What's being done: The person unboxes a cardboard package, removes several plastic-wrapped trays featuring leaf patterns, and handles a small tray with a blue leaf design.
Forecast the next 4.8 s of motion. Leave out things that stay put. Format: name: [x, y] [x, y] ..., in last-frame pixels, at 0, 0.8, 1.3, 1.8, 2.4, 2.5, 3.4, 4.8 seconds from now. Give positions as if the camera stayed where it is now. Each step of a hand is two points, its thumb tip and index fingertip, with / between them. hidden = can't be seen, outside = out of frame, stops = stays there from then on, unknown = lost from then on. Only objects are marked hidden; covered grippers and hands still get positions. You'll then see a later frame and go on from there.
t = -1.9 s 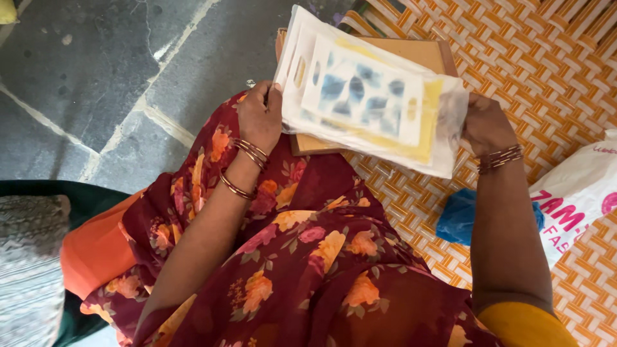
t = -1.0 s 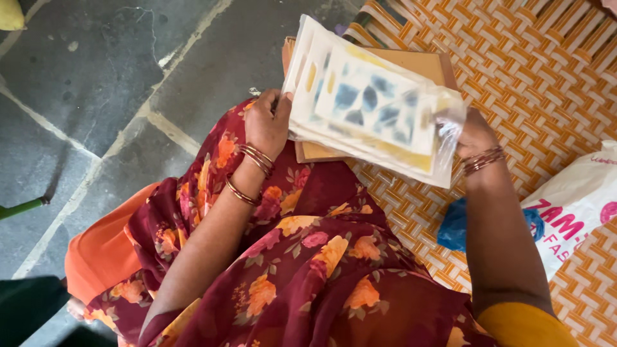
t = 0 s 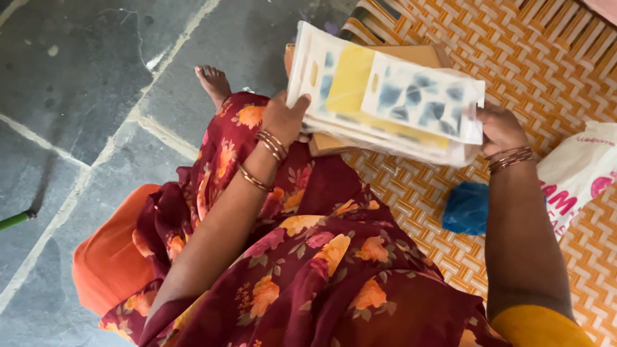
small white tray with blue leaf print: [422, 99] [424, 110] [529, 110] [564, 58] [379, 73] [374, 75] [362, 82] [327, 75]
medium white tray with blue leaf print: [376, 99] [387, 94] [379, 96] [379, 92] [394, 93] stops
yellow paper sheet: [371, 101] [370, 93] [382, 97] [381, 91] [399, 90] stops
large plastic-wrapped tray with yellow liner: [378, 100] [389, 100] [379, 99] [377, 94] [409, 149] stops
left hand: [308, 96]/[305, 99] [327, 116]/[311, 84] [314, 109]/[302, 91] [312, 106]/[290, 79] [318, 111]/[321, 101] [317, 111]/[319, 103] [316, 114]/[314, 109] [272, 92]/[281, 91]
right hand: [467, 110]/[462, 101] [462, 122]/[460, 113] [565, 119]/[572, 110] [593, 63]/[606, 53] [438, 73]/[443, 62] [435, 75]/[441, 62] [425, 80]/[430, 59] [510, 79]/[505, 80]

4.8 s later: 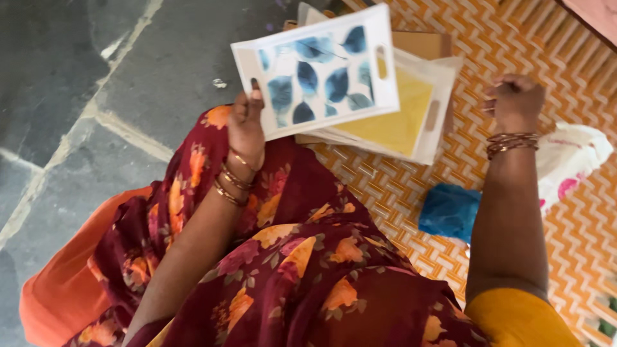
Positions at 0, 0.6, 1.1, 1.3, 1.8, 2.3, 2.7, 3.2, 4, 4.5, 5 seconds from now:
small white tray with blue leaf print: [316, 77] [314, 67] [315, 70] [326, 76] [403, 47] [520, 97] [512, 94] stops
medium white tray with blue leaf print: [381, 114] [381, 114] [381, 114] [381, 114] [381, 114] [381, 114] [381, 114] [381, 114] [381, 104] [381, 103] [420, 110]
yellow paper sheet: [388, 118] [388, 118] [388, 118] [388, 118] [388, 118] [388, 118] [388, 118] [388, 118] [383, 106] [387, 104] [427, 112]
large plastic-wrapped tray with yellow liner: [384, 111] [387, 109] [400, 108] [400, 108] [400, 108] [400, 108] [400, 108] [385, 101] [374, 100] [374, 100] [339, 96]
left hand: [257, 93]/[266, 91] [250, 93]/[257, 85] [254, 94]/[260, 85] [262, 94]/[271, 86] [273, 96]/[279, 86] [283, 104]/[285, 94] [286, 106]/[287, 94] [285, 109]/[285, 98] [279, 96]/[274, 84] [288, 101]/[283, 98] [279, 99]/[273, 102]
right hand: [498, 79]/[493, 80] [451, 93]/[453, 93] [471, 79]/[469, 80] [434, 74]/[427, 79] [446, 78]/[445, 72] [522, 130]/[530, 124] [514, 107]/[517, 101] [459, 76]/[459, 80] [431, 113]/[428, 110] [430, 105]/[427, 99] [466, 109]/[468, 107]

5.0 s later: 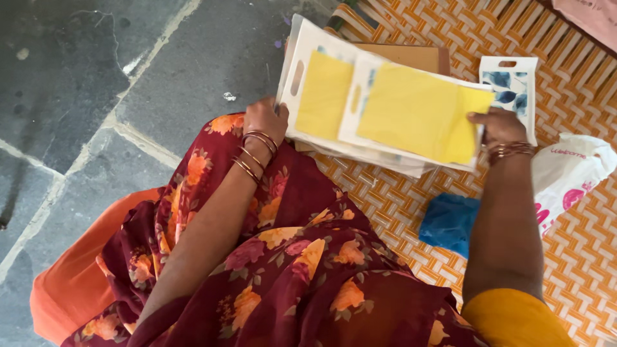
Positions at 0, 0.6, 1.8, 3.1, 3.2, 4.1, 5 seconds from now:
medium white tray with blue leaf print: [416, 113] [563, 105] [328, 103] [331, 94] [331, 94] [330, 98] [326, 101]
yellow paper sheet: [422, 114] [578, 93] [257, 113] [414, 44] [409, 45] [228, 116] [298, 113]
large plastic-wrapped tray with yellow liner: [339, 100] [359, 106] [369, 172] stops
left hand: [284, 105]/[278, 108] [279, 106]/[272, 109] [280, 103]/[285, 103] [256, 90]/[271, 114] [256, 91]/[271, 113] [252, 85]/[279, 107] [285, 107]/[287, 97]
right hand: [469, 115]/[471, 112] [589, 132]/[594, 127] [422, 63]/[447, 33] [541, 17]/[535, 11] [546, 20]/[532, 15] [438, 38]/[444, 44] [401, 69]/[407, 53]

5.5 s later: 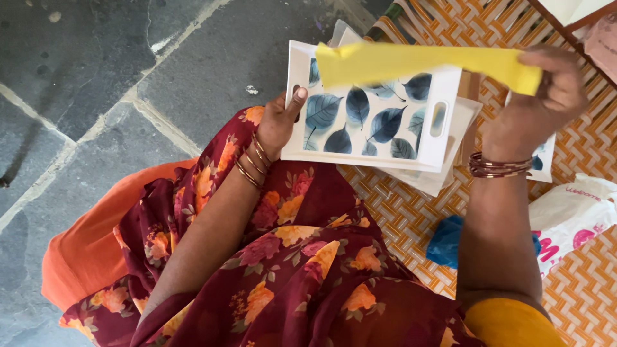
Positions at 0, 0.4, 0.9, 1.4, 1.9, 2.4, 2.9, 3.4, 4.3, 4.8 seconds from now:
medium white tray with blue leaf print: [368, 107] [368, 101] [365, 105] [367, 104] [369, 106] [369, 107] [365, 110] [368, 105] [349, 82] [339, 85]
yellow paper sheet: [424, 64] [360, 96] [429, 115] [425, 99] [369, 111] [364, 114] [366, 112] [367, 107] [349, 84] [338, 87]
left hand: [304, 91]/[308, 108] [292, 95]/[304, 94] [295, 87]/[305, 106] [295, 86]/[308, 106] [314, 102]/[315, 99] [313, 107]/[316, 97] [314, 109]/[314, 97] [312, 106]/[314, 101] [297, 98]/[295, 96] [291, 97]/[289, 94]
right hand: [520, 56]/[518, 59] [451, 107]/[444, 112] [538, 68]/[537, 65] [472, 74]/[471, 68] [426, 88]/[426, 85] [416, 100]/[435, 70] [334, 107]/[317, 67] [339, 122]/[330, 97] [515, 109]/[501, 100] [555, 160]/[556, 152]

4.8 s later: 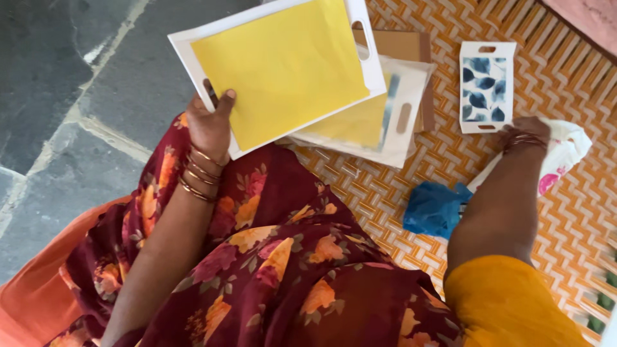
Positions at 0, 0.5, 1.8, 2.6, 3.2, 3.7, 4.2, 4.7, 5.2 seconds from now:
small white tray with blue leaf print: [486, 88] [495, 83] [291, 94] [288, 94] [294, 93] [296, 96] [299, 94] stops
medium white tray with blue leaf print: [281, 69] [286, 75] [300, 86] stops
yellow paper sheet: [281, 71] [283, 77] [242, 101] [241, 103] [238, 106] stops
left hand: [232, 92]/[230, 89] [234, 94]/[232, 86] [215, 80]/[244, 82] [219, 81]/[248, 90] [234, 85]/[246, 88] [255, 100]/[250, 93] [228, 84]/[244, 92] [230, 85]/[244, 93] [230, 85]/[244, 87]
right hand: [524, 109]/[524, 100] [495, 114]/[497, 110] [382, 63]/[381, 60] [369, 71]/[379, 58] [385, 67]/[382, 59] [382, 74]/[382, 62] [384, 71]/[381, 61] [380, 76]/[380, 59] [379, 77]/[379, 62]

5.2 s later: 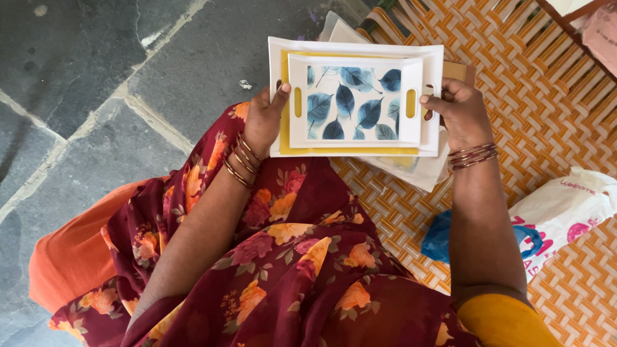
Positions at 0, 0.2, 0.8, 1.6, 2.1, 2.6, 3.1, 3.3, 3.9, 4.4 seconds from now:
small white tray with blue leaf print: [354, 102] [353, 102] [387, 79] [532, 91] [511, 109] [509, 111] [511, 114] stops
medium white tray with blue leaf print: [355, 99] [353, 99] [388, 76] [535, 90] [516, 108] [514, 115] stops
yellow paper sheet: [285, 108] [285, 108] [319, 68] [505, 81] [486, 103] stops
large plastic-wrapped tray with yellow liner: [410, 170] [410, 170] [410, 170] [410, 170] [410, 170] [410, 170] [410, 170] [410, 170] [375, 109] [371, 109]
left hand: [286, 85]/[296, 89] [283, 83]/[295, 91] [261, 74]/[288, 78] [264, 76]/[287, 83] [267, 78]/[288, 85] [267, 78]/[288, 86] [269, 80]/[290, 87] [268, 79]/[290, 86] [279, 84]/[289, 85] [296, 81]/[293, 77]
right hand: [423, 99]/[424, 86] [433, 92]/[428, 88] [461, 96]/[461, 87] [518, 141]/[520, 138] [514, 156]/[517, 151] [526, 161]/[544, 165] [477, 139]/[480, 142] [482, 139]/[482, 142] [456, 125]/[454, 125] [448, 129]/[445, 128]

